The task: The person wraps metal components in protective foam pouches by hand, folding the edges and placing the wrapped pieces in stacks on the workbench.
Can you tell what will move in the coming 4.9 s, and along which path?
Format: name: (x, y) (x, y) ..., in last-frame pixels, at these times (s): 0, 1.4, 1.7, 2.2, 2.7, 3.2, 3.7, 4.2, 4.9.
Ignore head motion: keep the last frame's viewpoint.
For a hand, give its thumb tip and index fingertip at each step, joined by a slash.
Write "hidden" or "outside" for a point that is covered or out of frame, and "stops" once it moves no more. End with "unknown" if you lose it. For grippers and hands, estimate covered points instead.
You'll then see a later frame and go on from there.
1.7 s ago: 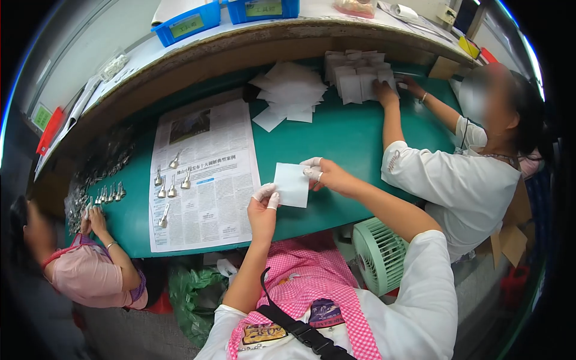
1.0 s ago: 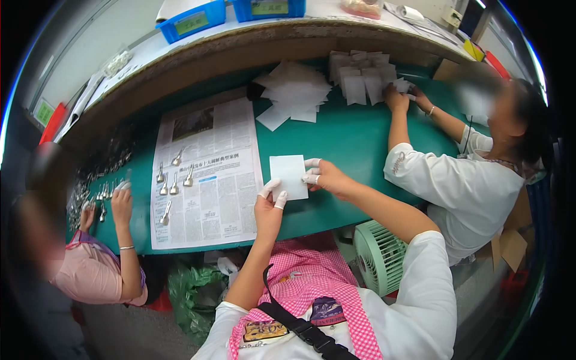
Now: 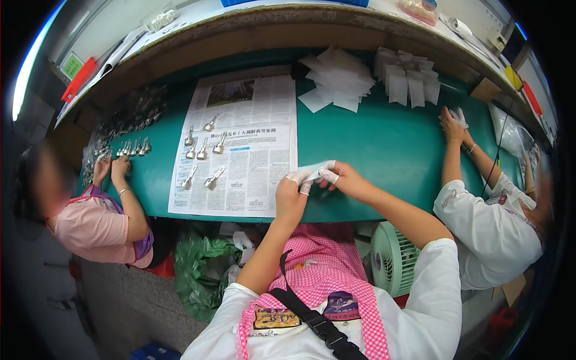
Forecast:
white foam pouch: (311, 173) (274, 169) (285, 170) (288, 172) (283, 161) (276, 161) (293, 155) (306, 164) (309, 165)
silver metal component: (214, 178) (214, 178) (214, 176) (225, 184) (268, 160) (306, 168) (313, 166) hidden hidden
left hand: (309, 182)/(306, 170) (278, 186)/(276, 180) (285, 195)/(284, 188) (291, 195)/(288, 185) (286, 176)/(283, 173) (291, 173)/(288, 167) (301, 173)/(300, 164) (311, 173)/(303, 159) (300, 167)/(300, 154)
right hand: (319, 174)/(317, 175) (275, 145)/(269, 141) (235, 171)/(224, 169) (236, 174)/(230, 171) (284, 164)/(285, 158) (322, 171)/(323, 165) (321, 169)/(321, 166) (322, 170)/(324, 164) (330, 164)/(330, 146)

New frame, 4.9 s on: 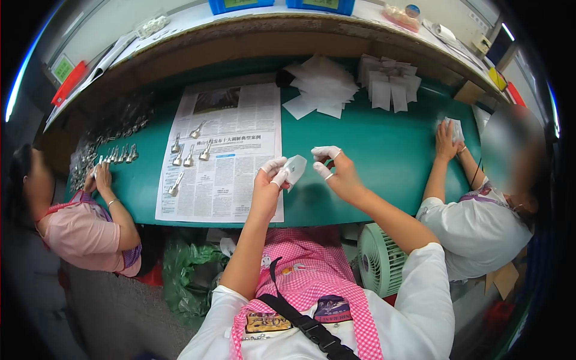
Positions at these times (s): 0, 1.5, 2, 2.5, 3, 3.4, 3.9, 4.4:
white foam pouch: (293, 170) (387, 107) (396, 98) (384, 99) stops
left hand: (284, 172)/(284, 160) (281, 183)/(283, 178) stops
right hand: (314, 169)/(314, 152) (386, 104)/(392, 101) (391, 102)/(397, 90) (384, 110)/(384, 105) (380, 110)/(380, 108) (375, 109)/(375, 107) (340, 90)/(343, 83) (346, 88)/(348, 84)

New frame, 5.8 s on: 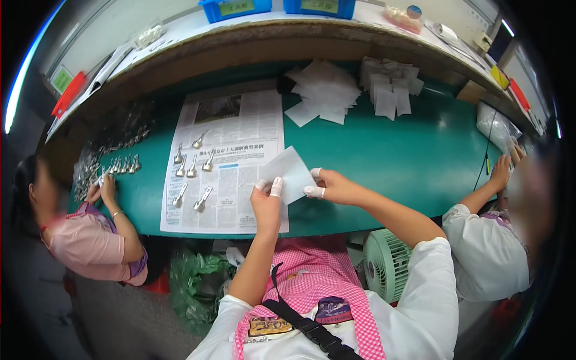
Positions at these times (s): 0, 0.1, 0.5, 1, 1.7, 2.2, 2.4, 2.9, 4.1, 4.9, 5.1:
white foam pouch: (287, 175) (290, 175) (302, 181) (288, 180) (277, 184) (280, 183) (281, 182) (265, 176) (290, 176) (341, 173) (373, 141)
silver metal component: (203, 200) (203, 200) (203, 200) (203, 200) (202, 199) (209, 204) (216, 207) (280, 178) (312, 178) hidden hidden
left hand: (279, 180)/(277, 177) (282, 180)/(280, 178) (301, 195)/(292, 181) (278, 187)/(275, 184) (284, 197)/(279, 196) (287, 200)/(283, 197) (286, 194)/(282, 190) (275, 187)/(274, 181) (304, 188)/(302, 183) (329, 182)/(327, 175) (314, 189)/(314, 183)
right hand: (305, 189)/(303, 184) (306, 192)/(304, 191) (307, 186)/(306, 190) (297, 191)/(300, 192) (219, 199)/(209, 197) (218, 200)/(215, 198) (224, 201)/(220, 199) (291, 183)/(291, 178) (319, 178)/(321, 172) (349, 173)/(346, 164) (379, 142)/(381, 136)

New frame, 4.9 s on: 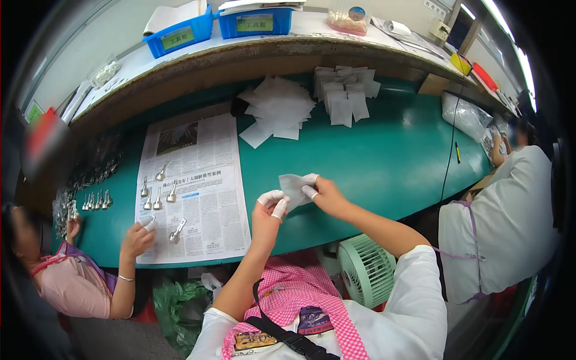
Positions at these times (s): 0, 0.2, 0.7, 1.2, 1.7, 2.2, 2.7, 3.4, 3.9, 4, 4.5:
white foam pouch: (295, 191) (330, 152) (340, 110) (338, 109) (341, 113) stops
left hand: (283, 202)/(281, 195) (272, 209)/(271, 203) (274, 213)/(276, 208) (273, 212)/(274, 208) (274, 213)/(275, 208) (273, 213)/(274, 208) (273, 213)/(275, 207) (275, 215)/(276, 206) (186, 232)/(183, 224) (179, 231)/(176, 223) (252, 225)/(252, 217)
right hand: (305, 189)/(301, 181) (336, 152)/(338, 146) (344, 118)/(351, 114) (344, 112)/(350, 104) (344, 114)/(349, 108) (350, 117)/(351, 112) (328, 154)/(325, 147) (316, 175)/(312, 171) (316, 175)/(310, 171) (316, 175)/(310, 171) (323, 182)/(316, 175)

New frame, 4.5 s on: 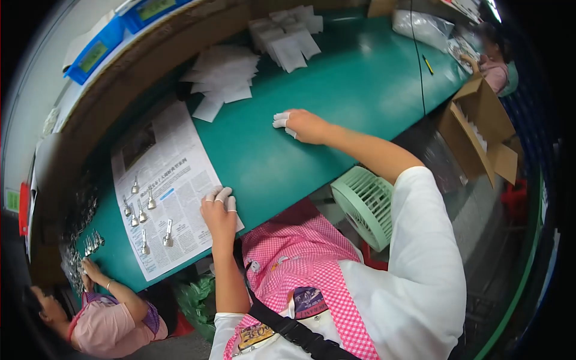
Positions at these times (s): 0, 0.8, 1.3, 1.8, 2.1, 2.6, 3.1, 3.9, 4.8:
white foam pouch: hidden hidden hidden hidden hidden (237, 95) (227, 141) (234, 216) (204, 209)
left hand: (232, 200)/(229, 191) (206, 206)/(204, 197) (192, 208)/(186, 200) (159, 222)/(154, 216) (170, 220)/(165, 216) (196, 215)/(192, 209) (228, 189)/(201, 176) (223, 210)/(220, 205) (186, 212)/(185, 209)
right hand: (290, 129)/(280, 125) (328, 125)/(326, 122) (330, 126)/(326, 122) (326, 121)/(324, 118) (287, 115)/(284, 113) (246, 99)/(247, 96) (247, 151)/(245, 151) (228, 195)/(226, 193) (212, 200)/(212, 194)

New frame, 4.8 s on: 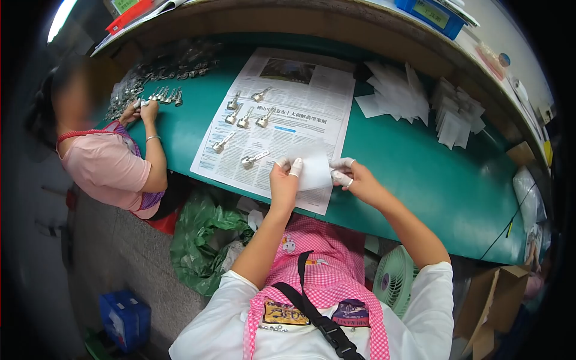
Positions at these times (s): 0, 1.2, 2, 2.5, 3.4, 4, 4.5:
silver metal component: (254, 159) (254, 159) (255, 159) (351, 123) (340, 145) (336, 147) (335, 147)
white foam pouch: (313, 172) (317, 156) (320, 159) (318, 159) (313, 157) stops
left hand: (299, 159)/(297, 155) (315, 180)/(317, 174) (321, 178)/(319, 173) (327, 168)/(323, 156) outside/(110, 345) outside/(180, 356) (259, 352)/(204, 343)
right hand: (334, 174)/(332, 168) (321, 148)/(320, 140) (269, 162)/(268, 156) (351, 141)/(343, 141) (339, 154)/(337, 155) (335, 157)/(332, 155) (334, 157)/(332, 155)

